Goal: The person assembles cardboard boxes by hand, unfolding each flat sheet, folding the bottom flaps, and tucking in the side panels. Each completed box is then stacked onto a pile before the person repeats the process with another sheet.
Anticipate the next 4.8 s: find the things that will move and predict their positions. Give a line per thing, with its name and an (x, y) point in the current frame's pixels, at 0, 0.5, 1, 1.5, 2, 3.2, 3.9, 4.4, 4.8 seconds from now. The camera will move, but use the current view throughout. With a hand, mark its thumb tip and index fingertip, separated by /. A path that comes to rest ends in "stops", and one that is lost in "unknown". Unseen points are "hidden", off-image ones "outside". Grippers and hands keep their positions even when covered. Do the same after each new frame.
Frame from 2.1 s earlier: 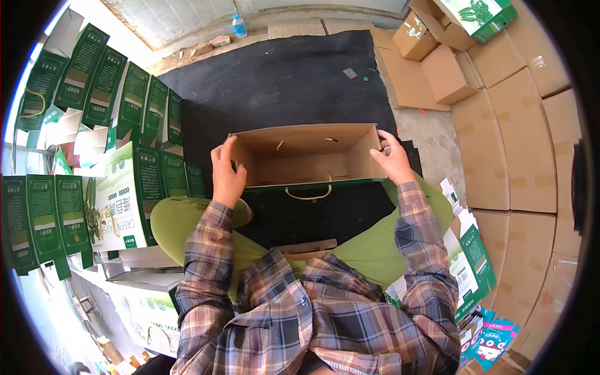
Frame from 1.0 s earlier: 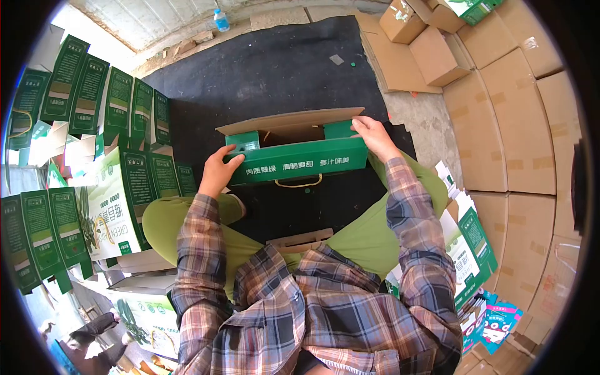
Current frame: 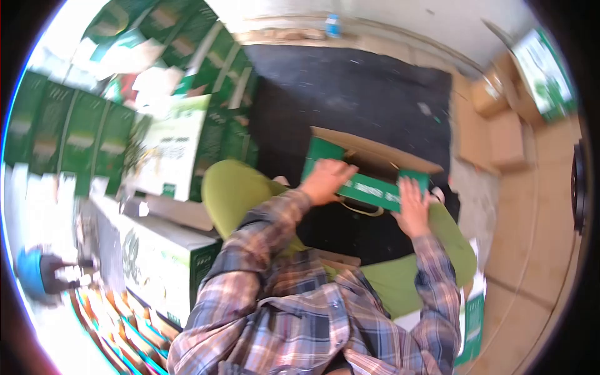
green and white cardboard gift box: (367, 176) (373, 137) (155, 110) (152, 138) (153, 134) stops
green and white cardboard gift box: hidden hidden hidden (461, 320) (448, 335) (467, 322) (429, 194) (387, 183) (401, 181)
left hand: (340, 193)/(353, 165) (346, 173)/(331, 136) (102, 186)/(110, 162) (120, 182)/(129, 168) (118, 179)/(111, 188) (325, 161)/(332, 149) (285, 132)/(286, 116) (296, 140)/(295, 132) (304, 157)/(304, 148)
right hand: (396, 211)/(404, 178) (465, 181)/(477, 162) (497, 209)/(499, 200) (459, 254)/(460, 252) (433, 297)/(434, 295) (456, 325)/(455, 321) (481, 220)/(472, 218) (461, 180)/(458, 181) (437, 165)/(474, 163)

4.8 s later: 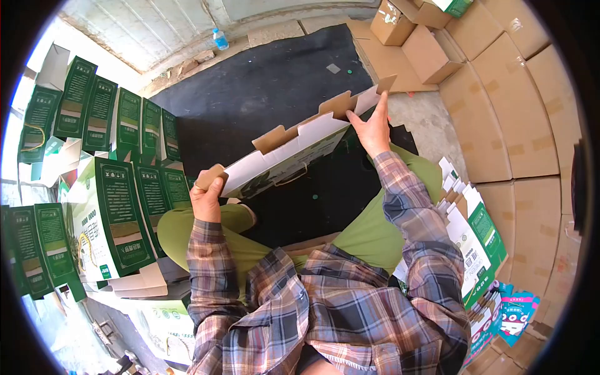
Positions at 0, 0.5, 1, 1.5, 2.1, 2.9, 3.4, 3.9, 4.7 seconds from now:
green and white cardboard gift box: (295, 150) (278, 145) (280, 158) (280, 169) (274, 168) (279, 164) (297, 185) (283, 139) (286, 156)
left hand: (217, 175)/(214, 166) (188, 170)/(183, 162) (212, 167)/(192, 136) (257, 201)/(240, 174) (239, 203)/(218, 171) (266, 196)/(254, 173) (219, 163)/(240, 171) (212, 164)/(221, 157) (229, 160)/(230, 164)
right hand: (348, 112)/(386, 90) (371, 126)/(368, 90) (372, 141)/(371, 110) (355, 151)/(359, 118) (346, 148)/(341, 136) (336, 178)/(331, 150) (360, 134)/(360, 147) (366, 125)/(361, 126) (362, 131)/(365, 147)

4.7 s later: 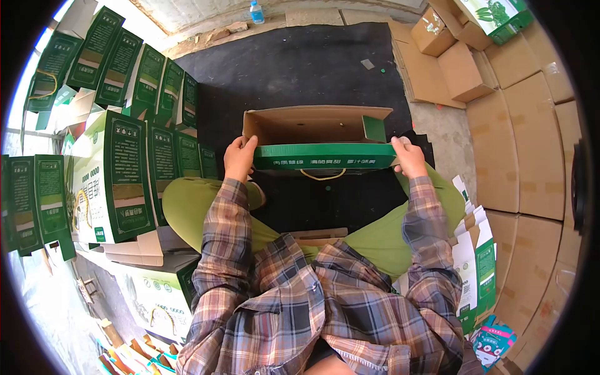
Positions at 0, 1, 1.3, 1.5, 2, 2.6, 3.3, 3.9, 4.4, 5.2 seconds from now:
green and white cardboard gift box: (321, 142) (321, 147) (323, 145) (322, 143) (322, 146) (320, 142) (196, 105) (109, 334) (153, 315) (139, 318)
left hand: (254, 135)/(253, 140) (263, 166)/(256, 125) (288, 166)/(271, 129) (282, 160)/(271, 137) (288, 161)/(286, 140) (291, 171)/(292, 139) (188, 210)/(159, 167) outside (160, 359)/(158, 349) (157, 261)/(144, 247)
right hand: (396, 134)/(394, 150) (366, 147)/(381, 114) (371, 144)/(381, 115) (372, 137)/(378, 119) (370, 168)/(366, 139) (368, 165)/(361, 133) (419, 108)/(423, 96) (387, 108)/(384, 95) (386, 117)/(382, 104) (449, 209)/(449, 208)

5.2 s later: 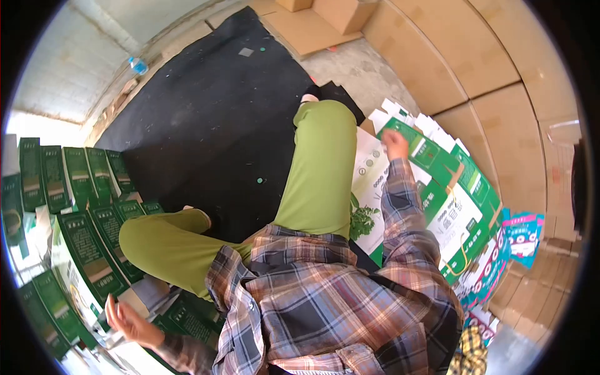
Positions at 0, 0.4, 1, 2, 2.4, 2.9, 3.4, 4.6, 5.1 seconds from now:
green and white cardboard gift box: (398, 183) (395, 194) (400, 170) (187, 163) (176, 159) (166, 161) (158, 164) (159, 170) (170, 161)
left hand: (121, 305)/(108, 298) (168, 205)/(165, 193) (177, 202)/(176, 194) (103, 207)/(96, 198) (131, 190)/(129, 185) (141, 193)/(138, 188) (126, 199)/(105, 193) (147, 205)/(134, 185) (180, 184)/(167, 169)
right hand: (381, 135)/(381, 134) (350, 228)/(345, 235) (402, 205)/(399, 205) (318, 68)/(310, 76) (278, 74)/(286, 75) (253, 92)/(269, 59) (272, 112)/(270, 81) (244, 127)/(245, 120) (245, 152)/(230, 124)

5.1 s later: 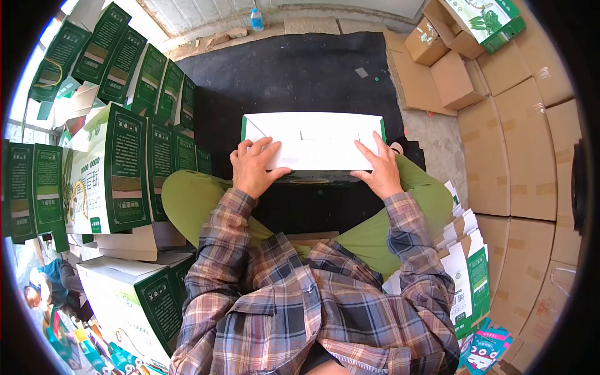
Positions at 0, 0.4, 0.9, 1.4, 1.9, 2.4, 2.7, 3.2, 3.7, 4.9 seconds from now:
green and white cardboard gift box: (313, 144) (313, 149) (312, 161) (318, 155) (317, 136) (320, 154) stops
left hand: (281, 163)/(276, 141) (285, 174)/(278, 153) (255, 146)/(241, 128) (234, 134)/(245, 135) (244, 146)/(251, 148) (263, 147)/(262, 137) (238, 135)/(238, 135) (268, 164)/(259, 148) (265, 156)/(263, 148) (279, 186)/(280, 152)
right hand: (355, 172)/(358, 141) (355, 175)/(356, 153) (388, 142)/(388, 135) (397, 134)/(383, 140) (378, 155)/(374, 155) (381, 158)/(378, 158) (384, 154)/(380, 152) (376, 146)/(372, 149) (360, 185)/(363, 151) (359, 186)/(359, 154)

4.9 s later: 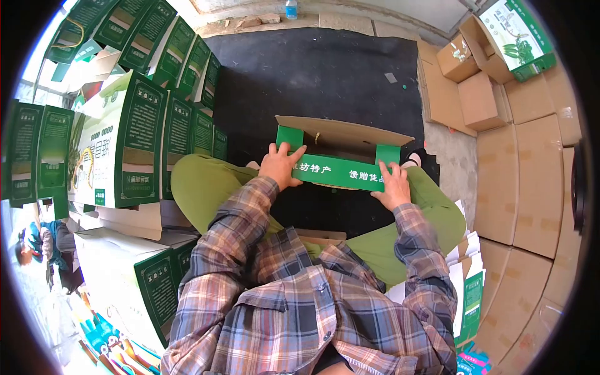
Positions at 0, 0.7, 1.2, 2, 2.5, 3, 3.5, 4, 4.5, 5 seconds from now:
green and white cardboard gift box: (339, 157) (340, 152) (344, 147) (47, 108) (70, 147) (79, 131) stops
flat green and white box sheet: (466, 302) (466, 302) (466, 302) (466, 302) (466, 302) (466, 302) (465, 321) (474, 323) (536, 264) (401, 124)
left hand: (298, 180)/(304, 145) (310, 181)/(314, 154) (321, 178)/(307, 147) (27, 217)/(26, 196) (46, 214)/(47, 199) (42, 204)/(41, 211) (271, 158)/(276, 141) (311, 180)/(318, 173) (304, 163)/(307, 157) (213, 96)/(218, 82)
right hand: (377, 192)/(382, 160) (378, 189)/(383, 153) (434, 145)/(442, 125) (435, 145)/(436, 134) (438, 145)/(439, 134) (434, 244)/(449, 240) (391, 302)/(411, 286) (423, 300)/(434, 288) (536, 278)/(542, 271) (486, 150)/(494, 135)

